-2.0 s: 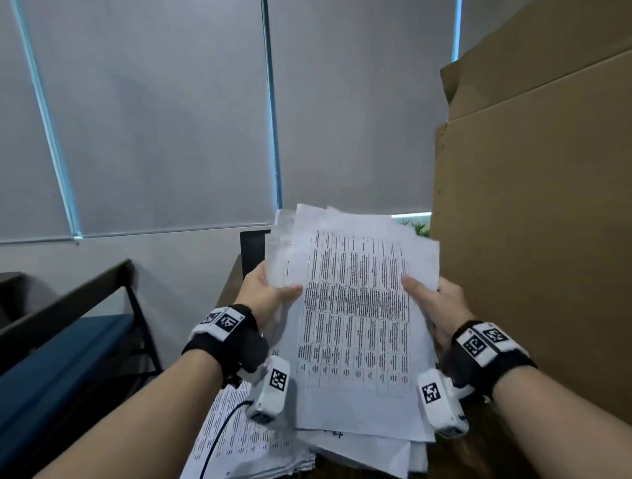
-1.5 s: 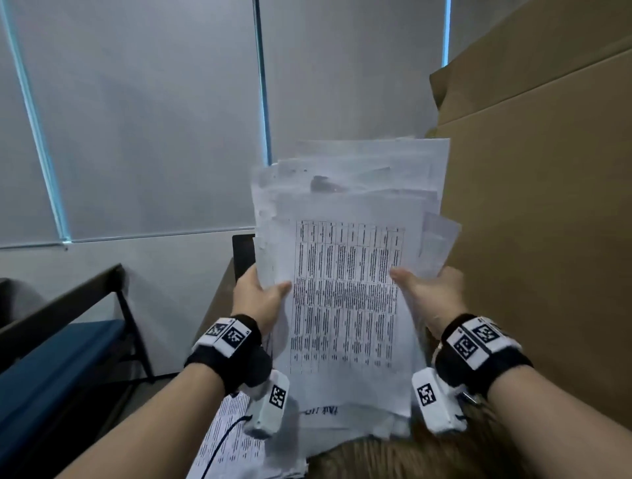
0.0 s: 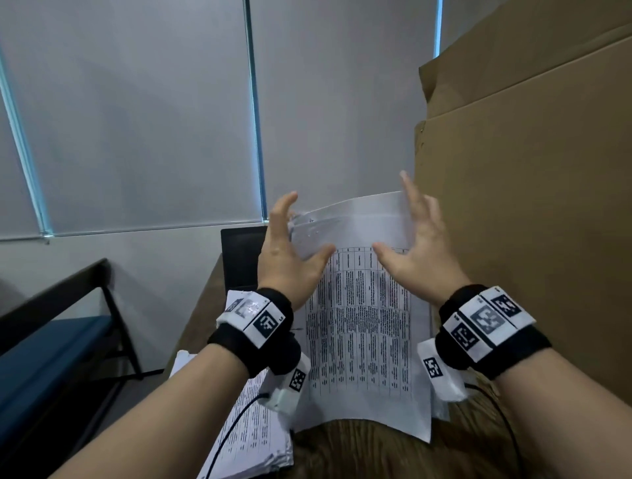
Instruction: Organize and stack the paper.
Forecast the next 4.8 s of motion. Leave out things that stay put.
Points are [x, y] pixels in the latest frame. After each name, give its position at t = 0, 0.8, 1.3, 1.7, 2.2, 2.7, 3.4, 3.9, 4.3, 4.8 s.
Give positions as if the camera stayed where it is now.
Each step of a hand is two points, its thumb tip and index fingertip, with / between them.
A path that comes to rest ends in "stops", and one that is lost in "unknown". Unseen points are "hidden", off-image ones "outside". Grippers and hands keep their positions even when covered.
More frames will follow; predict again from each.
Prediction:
thick stack of printed paper: [357, 314] [359, 319] [360, 288] [362, 317] [361, 314] [357, 314] [360, 321] [362, 327] [359, 326] [358, 321]
left hand: [332, 246]/[295, 195] [321, 237]/[310, 214] [326, 237]/[295, 223] [341, 264]/[295, 225] [316, 227]/[311, 219] [312, 231]/[283, 221] [328, 300]/[294, 259] [345, 284]/[279, 217] [313, 237]/[300, 234] [319, 288]/[305, 279]
right hand: [376, 241]/[398, 175] [398, 226]/[404, 200] [397, 235]/[403, 217] [403, 262]/[413, 221] [400, 266]/[428, 214] [400, 260]/[402, 244] [401, 282]/[404, 253] [401, 291]/[403, 271] [392, 291]/[394, 275] [394, 293]/[403, 275]

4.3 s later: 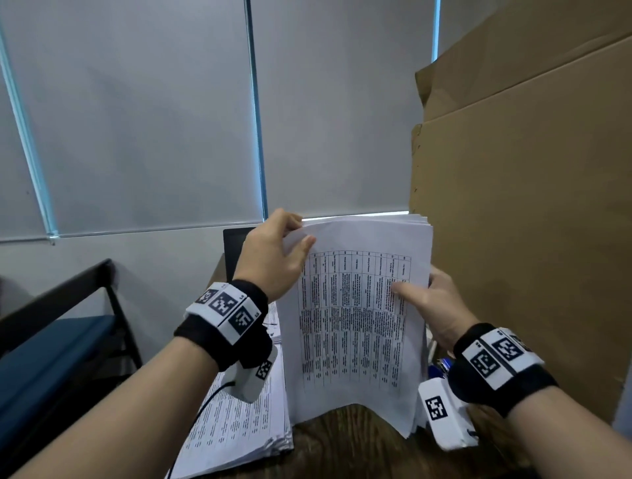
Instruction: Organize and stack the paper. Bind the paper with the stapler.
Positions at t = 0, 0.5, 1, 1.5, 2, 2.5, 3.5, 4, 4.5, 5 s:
thick stack of printed paper: [355, 318] [356, 315] [353, 302] [353, 299] [356, 313] [349, 319] stops
white stapler: hidden hidden hidden hidden hidden [423, 372] [361, 401] [311, 382] [300, 371] [308, 382]
thin set of printed sheets: [235, 415] [235, 415] [235, 415] [235, 415] [235, 415] [235, 415] [235, 415] [235, 415] [190, 355] [176, 368]
left hand: [312, 235]/[300, 232] [318, 284]/[305, 276] [314, 356]/[314, 350] [312, 328]/[303, 327] [320, 315]/[310, 318] [310, 347]/[300, 344] [280, 385]/[264, 386] [197, 363]/[200, 362] [188, 368]/[171, 373] [192, 362]/[180, 372]
right hand: [386, 286]/[389, 271] [389, 288]/[398, 272] [393, 366]/[394, 350] [402, 328]/[402, 329] [395, 318]/[398, 321] [415, 351]/[418, 348] [366, 416]/[374, 407] [308, 383]/[315, 378] [303, 374]/[303, 370] [309, 385]/[312, 379]

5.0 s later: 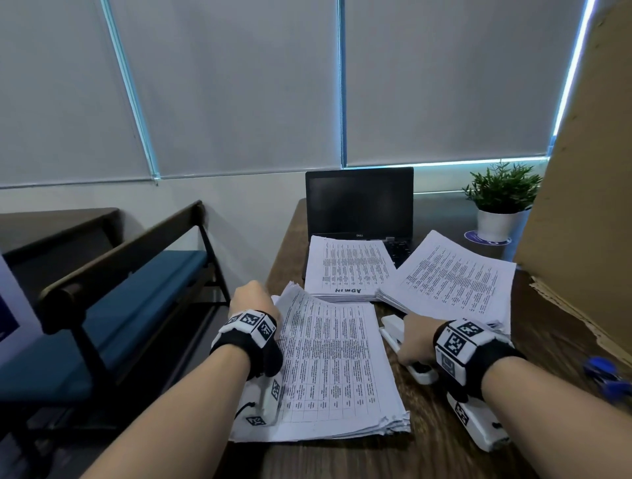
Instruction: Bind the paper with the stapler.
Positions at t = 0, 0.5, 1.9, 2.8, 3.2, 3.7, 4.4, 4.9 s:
white stapler: [406, 348] [408, 350] [483, 232] [397, 283] [454, 141] [403, 131] [416, 140] [499, 226]
thin set of printed sheets: [324, 360] [324, 359] [364, 275] [349, 292] [368, 280] [431, 308] [453, 323] [486, 360]
left hand: [280, 307]/[269, 315] [280, 303]/[273, 310] [284, 229]/[280, 227] [302, 268]/[299, 260] [324, 258]/[330, 248] [372, 265]/[384, 254] [389, 270]/[395, 268] [419, 320]/[410, 313]
right hand: [407, 352]/[412, 346] [407, 355]/[412, 344] [455, 251]/[450, 225] [387, 308]/[388, 284] [388, 156]/[424, 134] [367, 134]/[393, 134] [384, 116]/[397, 142] [477, 197]/[477, 214]

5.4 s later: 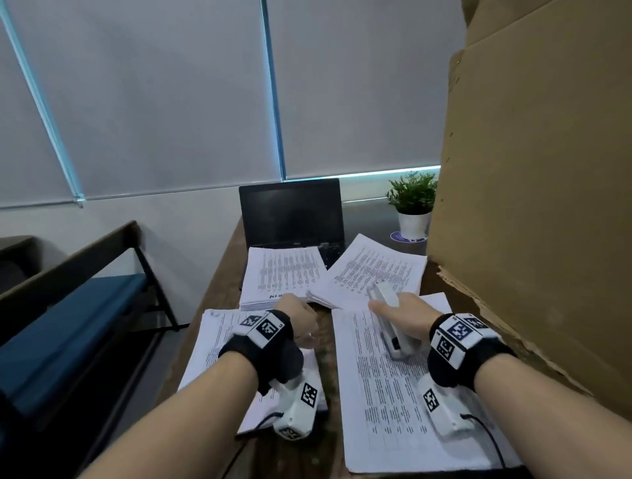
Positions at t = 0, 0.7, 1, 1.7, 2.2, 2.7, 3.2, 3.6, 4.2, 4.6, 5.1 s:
white stapler: [392, 319] [321, 335] [320, 336] [325, 329] [316, 312] [311, 284] [313, 287] [311, 288] [312, 290] [312, 303] [308, 275]
thin set of printed sheets: [232, 360] [232, 360] [228, 354] [192, 356] [171, 352] [180, 329] [179, 338] [174, 339] [178, 341] [186, 354] [161, 327]
left hand: [311, 328]/[315, 323] [217, 331]/[199, 343] [210, 336]/[201, 341] [207, 315]/[205, 313] [193, 312]/[190, 305] [200, 290]/[192, 271] [207, 302]/[184, 263] [200, 300]/[183, 264] [194, 293]/[184, 277] [186, 309]/[187, 312] [179, 267]/[178, 270]
right hand: [369, 298]/[377, 312] [299, 324]/[321, 338] [295, 328]/[318, 339] [300, 317]/[317, 334] [295, 299]/[303, 311] [293, 268]/[296, 282] [295, 268]/[294, 277] [294, 270]/[293, 277] [294, 272]/[293, 278] [294, 287]/[296, 299] [289, 262]/[294, 273]

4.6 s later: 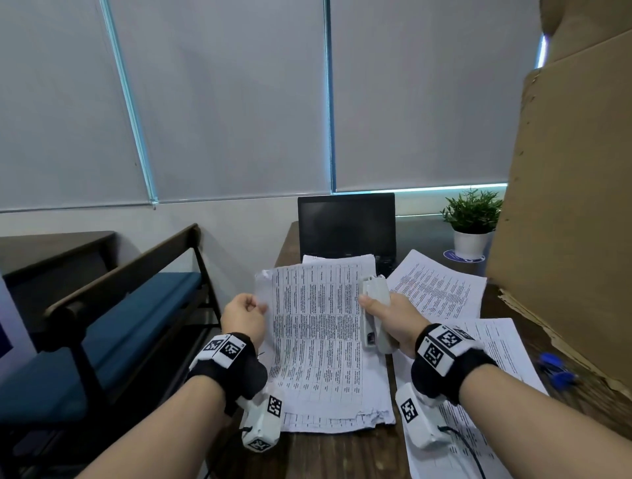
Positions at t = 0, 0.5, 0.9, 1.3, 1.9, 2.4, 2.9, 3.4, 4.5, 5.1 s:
white stapler: [376, 313] [379, 284] [372, 279] [375, 282] [382, 281] [389, 260] [350, 180] [344, 193] [396, 214] [480, 298]
thin set of printed sheets: [318, 338] [319, 313] [333, 293] [331, 293] [337, 298] [335, 294] [346, 299] [359, 307] [352, 310] [457, 374]
left hand: [259, 306]/[260, 309] [259, 267]/[258, 270] [289, 259]/[278, 258] [299, 276]/[294, 270] [304, 286]/[298, 273] [299, 286]/[302, 274] [321, 288]/[323, 273] [332, 289]/[334, 276] [315, 295]/[315, 284] [406, 351]/[399, 344]
right hand: [360, 295]/[360, 307] [361, 271]/[364, 282] [357, 266]/[361, 279] [361, 268]/[361, 281] [363, 270]/[371, 273] [371, 259]/[386, 254] [323, 168]/[344, 159] [318, 172]/[335, 176] [375, 185]/[386, 195] [458, 273]/[462, 278]

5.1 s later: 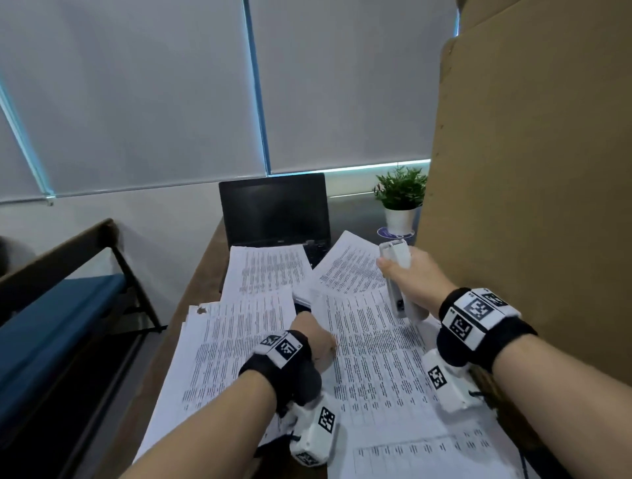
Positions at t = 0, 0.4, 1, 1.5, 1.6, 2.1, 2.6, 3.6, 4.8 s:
white stapler: [400, 279] [338, 309] [295, 320] [299, 320] [299, 320] [302, 320] [294, 325] [297, 323] [303, 321]
thin set of printed sheets: [380, 360] [373, 321] stops
thin set of printed sheets: [225, 360] [225, 360] [197, 367] [207, 370] [212, 369] [193, 373] [188, 350] [211, 344] [177, 346]
left hand: [334, 342]/[326, 336] [223, 328]/[227, 332] [207, 342]/[181, 347] [214, 342]/[198, 347] [211, 343]/[199, 348] [186, 355]/[183, 345] [183, 343]/[183, 334] [194, 337]/[188, 328] [184, 329]/[185, 314]
right hand: [377, 257]/[382, 261] [314, 288]/[319, 297] [274, 308]/[284, 314] [279, 307]/[289, 310] [280, 307]/[291, 310] [284, 307]/[294, 305] [275, 319]/[282, 307] [279, 319]/[283, 309] [283, 317]/[288, 307]

